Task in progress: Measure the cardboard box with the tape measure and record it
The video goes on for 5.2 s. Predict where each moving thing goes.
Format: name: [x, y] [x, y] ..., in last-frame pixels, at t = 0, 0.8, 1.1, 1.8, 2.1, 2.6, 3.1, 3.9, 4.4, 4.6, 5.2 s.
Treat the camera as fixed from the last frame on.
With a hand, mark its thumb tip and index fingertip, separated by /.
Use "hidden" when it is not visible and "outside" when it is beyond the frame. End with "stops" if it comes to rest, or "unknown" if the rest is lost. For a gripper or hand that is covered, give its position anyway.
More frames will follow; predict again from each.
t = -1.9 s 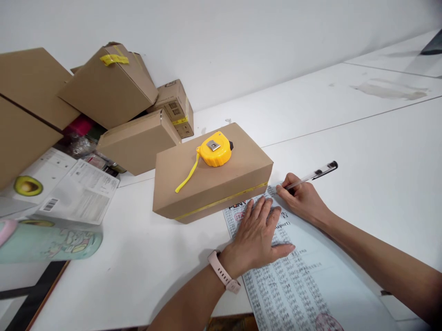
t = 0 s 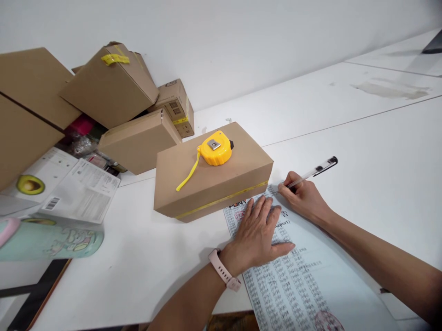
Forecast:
yellow tape measure: [216, 148] [216, 148] [216, 148] [217, 149] [216, 152] [263, 298] hidden [132, 177] [142, 174] [126, 186] [128, 191]
black and clear pen: [306, 176] [319, 191] [293, 207] [278, 214] stops
left hand: [297, 249]/[281, 209] [296, 246]/[282, 212] [245, 200]/[248, 194] [232, 158]/[215, 142] [233, 156]/[211, 144] unknown
right hand: [278, 186]/[287, 190] [286, 183]/[287, 184] [296, 189]/[277, 182] [313, 169]/[301, 162] [313, 168]/[301, 161] [347, 218]/[275, 225] unknown

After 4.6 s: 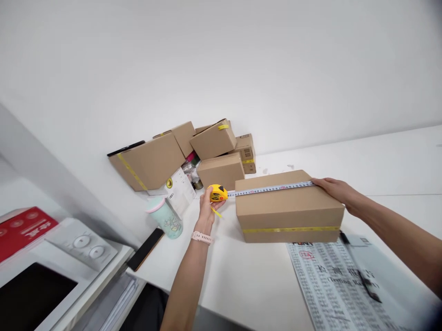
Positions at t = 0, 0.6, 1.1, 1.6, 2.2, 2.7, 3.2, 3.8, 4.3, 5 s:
yellow tape measure: [218, 194] [219, 197] [227, 206] [327, 288] [302, 232] [308, 241] [287, 254] [235, 210] [320, 295] [326, 303]
cardboard box with yellow tape stripe: [288, 207] [288, 207] [288, 207] [288, 207] [288, 207] [288, 207] [288, 207] [297, 200] [298, 203] [299, 205]
left hand: [213, 184]/[215, 188] [214, 190]/[215, 192] [225, 201]/[226, 202] [337, 297]/[332, 269] [298, 218]/[310, 227] [308, 230]/[315, 232] [298, 261]/[278, 230] [241, 210]/[235, 198] outside/[316, 279] outside/[319, 282]
right hand: [310, 179]/[311, 185] [308, 179]/[311, 185] [318, 169]/[321, 176] unknown

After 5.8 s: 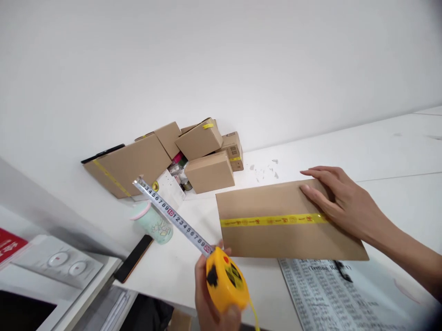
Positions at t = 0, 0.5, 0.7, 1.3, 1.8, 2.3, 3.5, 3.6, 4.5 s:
yellow tape measure: [226, 280] [219, 256] [231, 224] [247, 213] [251, 209] [242, 194] [281, 186] stops
cardboard box with yellow tape stripe: [289, 222] [274, 220] [277, 218] [277, 218] [272, 212] [258, 198] [294, 193] stops
black and clear pen: [343, 271] [343, 271] [343, 271] [343, 271] [343, 271] [343, 271] [387, 203] [382, 202] [343, 199]
left hand: [225, 285]/[214, 253] [230, 258]/[206, 232] [242, 232]/[224, 204] [257, 221]/[234, 185] [263, 226]/[256, 193] [253, 204]/[248, 181] [308, 217]/[309, 193] [327, 268]/[325, 232] [384, 317]/[339, 252]
right hand: [305, 186]/[300, 174] [331, 241]/[329, 214] [333, 240]/[324, 228] [336, 243]/[324, 235] [352, 246]/[333, 232] [356, 244]/[345, 241] [415, 252]/[412, 240] unknown

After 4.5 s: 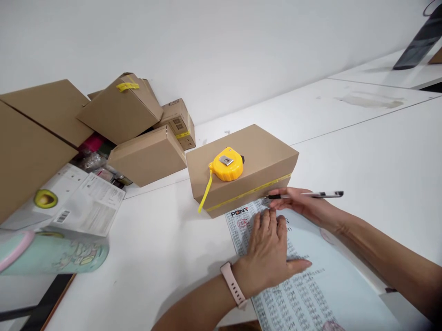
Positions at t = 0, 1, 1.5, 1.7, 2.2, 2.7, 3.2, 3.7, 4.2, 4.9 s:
black and clear pen: [305, 195] [309, 187] [306, 189] [305, 190] [307, 188] [307, 188] [306, 188] [309, 189] stops
left hand: [316, 268]/[283, 218] [310, 256]/[282, 218] stops
right hand: [286, 188]/[272, 196] [274, 197]/[280, 199] [274, 199]/[284, 204] [274, 199]/[284, 204] [275, 198]/[285, 203] stops

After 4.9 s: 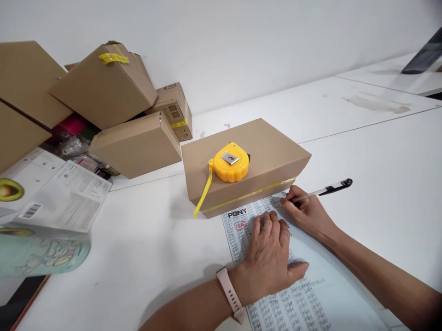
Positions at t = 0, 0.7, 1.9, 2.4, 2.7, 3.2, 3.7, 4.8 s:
yellow tape measure: [231, 163] [231, 163] [249, 165] [150, 172] [151, 174] [167, 173] [211, 276] [278, 232]
black and clear pen: [318, 192] [318, 193] [288, 228] stops
left hand: [310, 265]/[283, 222] [310, 265]/[283, 221] [282, 167]/[246, 145] [124, 163]/[146, 169] [131, 166]/[148, 173] [154, 163]/[169, 172] unknown
right hand: [279, 201]/[290, 205] [280, 200]/[290, 205] [326, 148]/[289, 183] [310, 108]/[313, 122] [284, 129]/[287, 140] [274, 135]/[282, 146] [274, 107]/[284, 124] [218, 139]/[219, 143]

